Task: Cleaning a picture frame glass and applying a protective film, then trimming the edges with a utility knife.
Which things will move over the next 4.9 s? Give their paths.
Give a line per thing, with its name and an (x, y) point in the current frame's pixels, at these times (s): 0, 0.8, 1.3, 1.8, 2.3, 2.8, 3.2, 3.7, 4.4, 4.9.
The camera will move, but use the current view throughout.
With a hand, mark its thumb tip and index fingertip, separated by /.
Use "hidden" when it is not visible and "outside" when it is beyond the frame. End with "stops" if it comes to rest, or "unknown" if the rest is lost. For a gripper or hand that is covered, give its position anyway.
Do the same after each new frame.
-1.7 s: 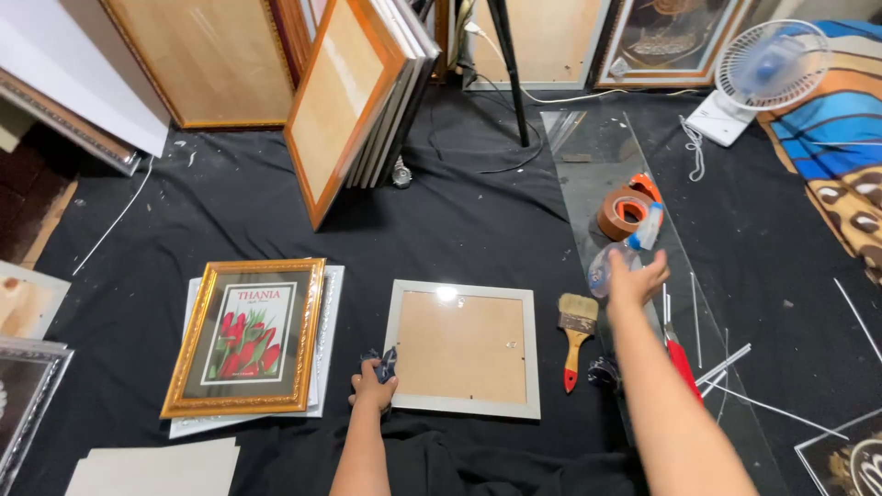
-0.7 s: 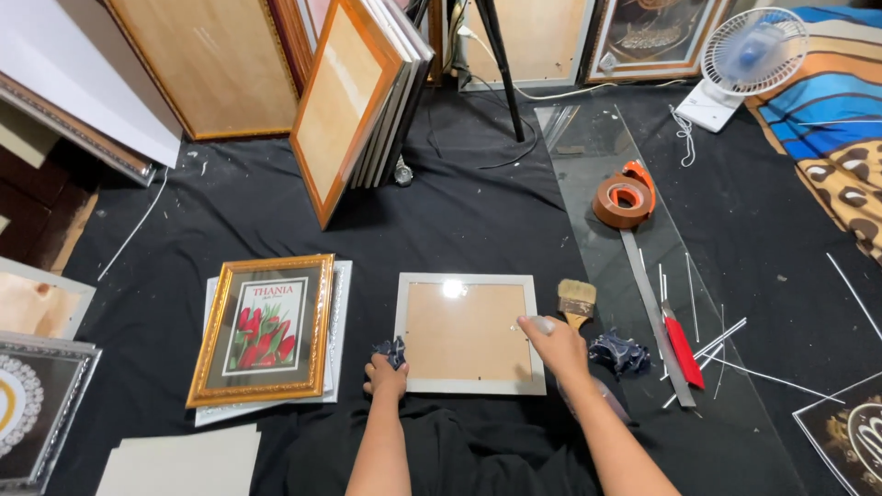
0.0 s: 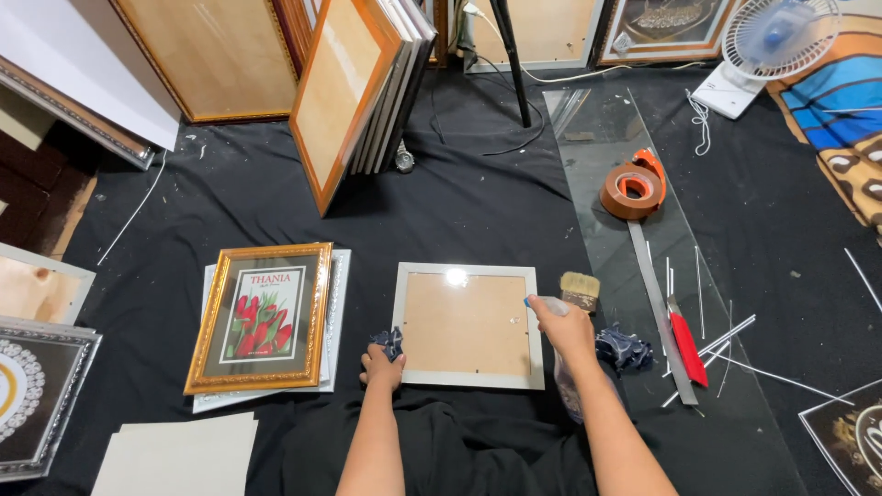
clear spray bottle with blue nozzle: (566, 369) (631, 256) (625, 262) stops
dark blue cleaning rag: (389, 343) (389, 343) (374, 337) (408, 293) (455, 312) (469, 324) (419, 328) (488, 360) (459, 348) (505, 345)
left hand: (404, 354)/(383, 351) (403, 355)/(381, 347) (381, 347)/(367, 346) (427, 313)/(405, 294) (453, 331)/(447, 306) (478, 351)/(474, 330) (405, 338)/(407, 324) (477, 360)/(487, 350) (448, 350)/(453, 349) (514, 360)/(520, 350)
right hand: (529, 299)/(538, 322) (644, 219)/(662, 224) (543, 328)/(541, 316) (511, 365)/(508, 337) (517, 360)/(513, 334) (526, 357)/(525, 334) (534, 360)/(529, 333) (532, 355)/(524, 332) stops

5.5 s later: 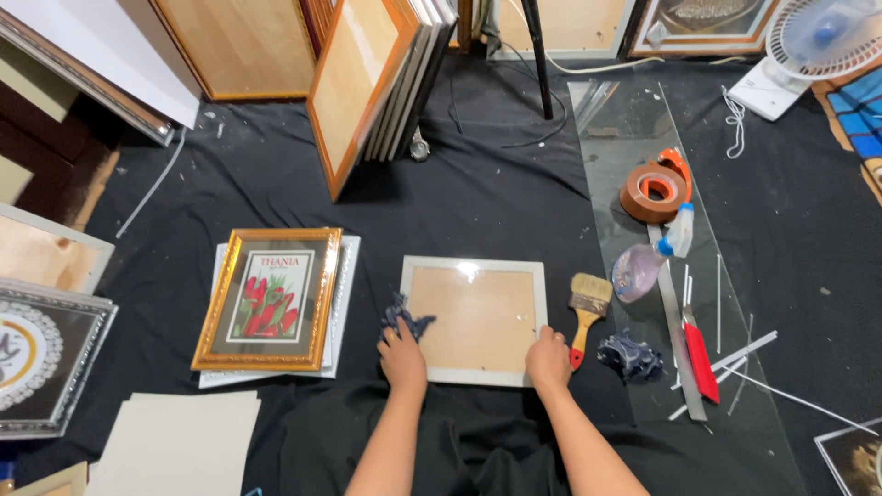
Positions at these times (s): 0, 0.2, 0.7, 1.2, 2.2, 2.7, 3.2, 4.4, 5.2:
dark blue cleaning rag: (404, 320) (422, 314) (446, 306) (522, 303) (409, 278) (483, 274) (524, 274) (520, 347) (499, 295)
left hand: (406, 347)/(400, 320) (427, 337)/(426, 316) (433, 322)/(441, 303) (521, 328)/(528, 309) (411, 294)/(406, 276) (473, 282)/(479, 267) (526, 300)/(533, 279) (515, 361)/(525, 345) (487, 303)/(497, 285)
right hand: (541, 346)/(547, 331) (535, 345)/(545, 329) (537, 340)/(546, 324) (542, 327)/(537, 321) (535, 332)/(536, 318) (536, 331)/(538, 314) (531, 331)/(537, 314) (542, 344)/(546, 339) (539, 332)/(545, 329)

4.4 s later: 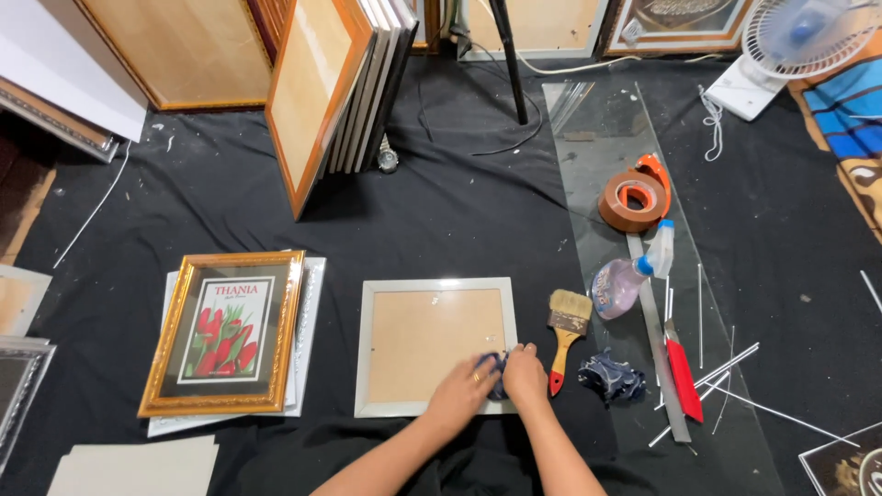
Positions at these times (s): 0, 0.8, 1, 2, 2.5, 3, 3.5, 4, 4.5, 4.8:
dark blue cleaning rag: (492, 372) (469, 316) (462, 292) (447, 380) (423, 290) (401, 296) (403, 387) (423, 308) (460, 335) (433, 332)
left hand: (486, 388)/(497, 370) (456, 325)/(465, 305) (448, 310)/(450, 284) (428, 400)/(446, 379) (416, 315)/(420, 290) (384, 310)/(391, 285) (370, 395)/(393, 382) (435, 327)/(433, 300) (379, 366)/(353, 348) (394, 360)/(366, 357)
right hand: (515, 363)/(520, 356) (513, 351)/(519, 347) (514, 350)/(520, 347) (512, 354)/(521, 351) (511, 356)/(525, 340) (512, 356)/(525, 342) (511, 357)/(526, 341) (510, 350)/(523, 349) (509, 346)/(519, 322) (411, 352)/(427, 326)

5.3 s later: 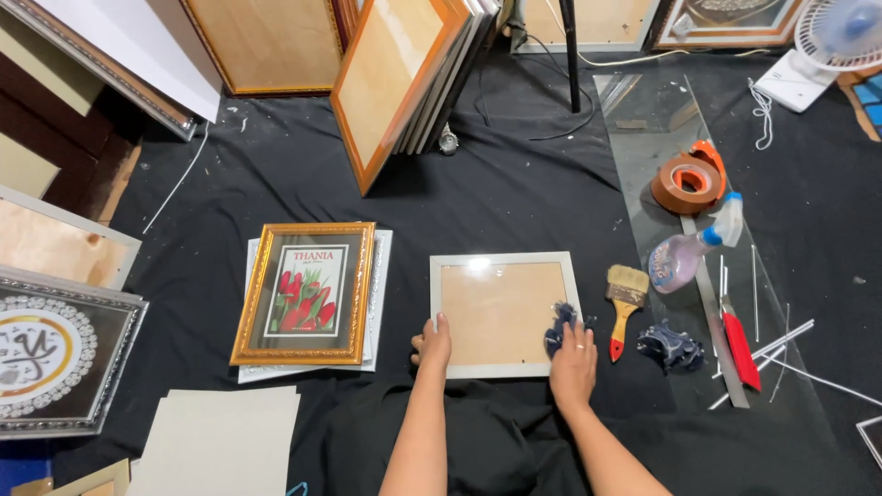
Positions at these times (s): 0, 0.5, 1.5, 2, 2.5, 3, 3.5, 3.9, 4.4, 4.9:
dark blue cleaning rag: (561, 328) (496, 331) (473, 274) (545, 259) (460, 256) (512, 245) (445, 272) (568, 291) (493, 308) (472, 318)
left hand: (439, 315)/(432, 322) (452, 327)/(427, 322) (465, 364)/(434, 310) (463, 360)/(431, 306) (460, 364)/(429, 310) (461, 360)/(430, 307) (460, 362)/(431, 309) (466, 361)/(429, 313) (468, 374)/(422, 327) (422, 313)/(427, 328)
right hand: (563, 351)/(568, 326) (500, 351)/(495, 331) (474, 282)/(471, 272) (548, 282)/(547, 255) (466, 270)/(463, 254) (505, 247)/(496, 249) (446, 296)/(438, 285) (549, 315)/(556, 289) (507, 335)/(488, 308) (464, 346)/(452, 325)

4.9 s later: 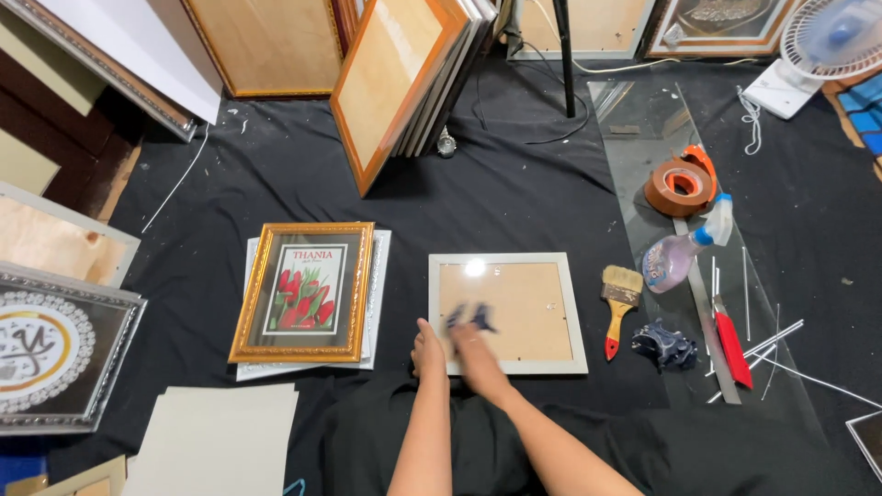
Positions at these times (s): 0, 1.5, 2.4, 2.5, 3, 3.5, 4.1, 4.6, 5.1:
dark blue cleaning rag: (469, 320) (564, 333) (521, 291) (507, 324) (491, 265) (467, 269) (472, 313) (423, 261) (451, 331)
picture frame with pale border and tan board: (504, 311) (493, 315) (494, 310) (492, 310) stops
left hand: (420, 316)/(425, 331) (490, 363)/(459, 320) (488, 363)/(460, 320) (488, 362)/(460, 319) (485, 359)/(459, 318) (485, 363)/(456, 314) (448, 369)/(423, 310) (445, 376)/(404, 322) (448, 378)/(407, 319)
right hand: (462, 347)/(450, 326) (542, 355)/(556, 334) (522, 324)/(508, 302) (514, 365)/(497, 340) (479, 288)/(476, 265) (470, 287)/(461, 266) (469, 344)/(463, 320) (423, 280)/(413, 259) (454, 364)/(442, 339)

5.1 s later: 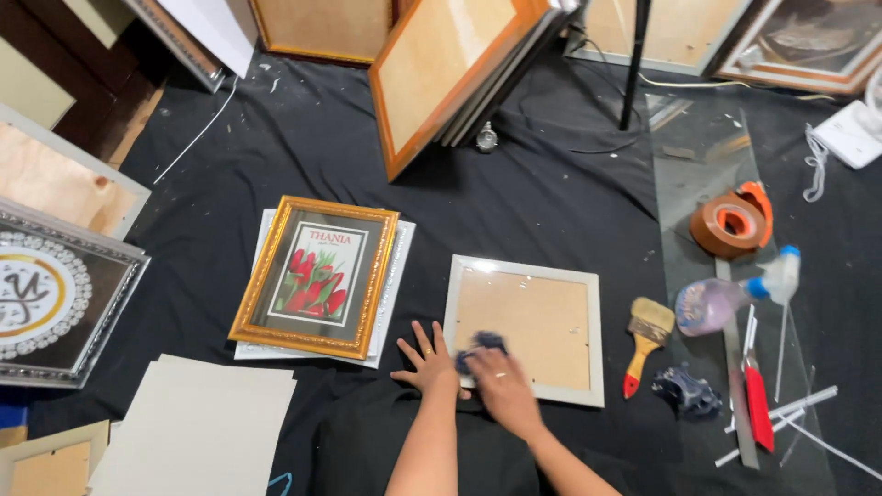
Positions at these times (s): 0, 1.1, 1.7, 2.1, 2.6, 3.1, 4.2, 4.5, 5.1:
dark blue cleaning rag: (482, 350) (604, 362) (690, 366) (614, 369) (621, 345) (505, 305) (651, 325) (605, 334) (733, 316)
picture frame with pale border and tan board: (524, 328) (530, 330) (567, 373) (589, 383) (586, 366) (595, 348) (560, 330) (552, 336) (627, 322)
left hand: (469, 395)/(433, 323) (472, 349)/(439, 339) (502, 370)/(474, 363) (492, 376)/(477, 354) (478, 360)/(478, 340) (475, 314)/(477, 321) (466, 290)/(467, 300) (596, 340)/(598, 313) (644, 353)/(655, 328)
right hand: (481, 386)/(472, 358) (597, 363)/(611, 354) (699, 368)/(697, 366) (586, 378)/(595, 363) (611, 374)/(611, 350) (519, 341)/(499, 315) (645, 337)/(669, 323) (581, 352)/(611, 321) (700, 326)/(722, 311)

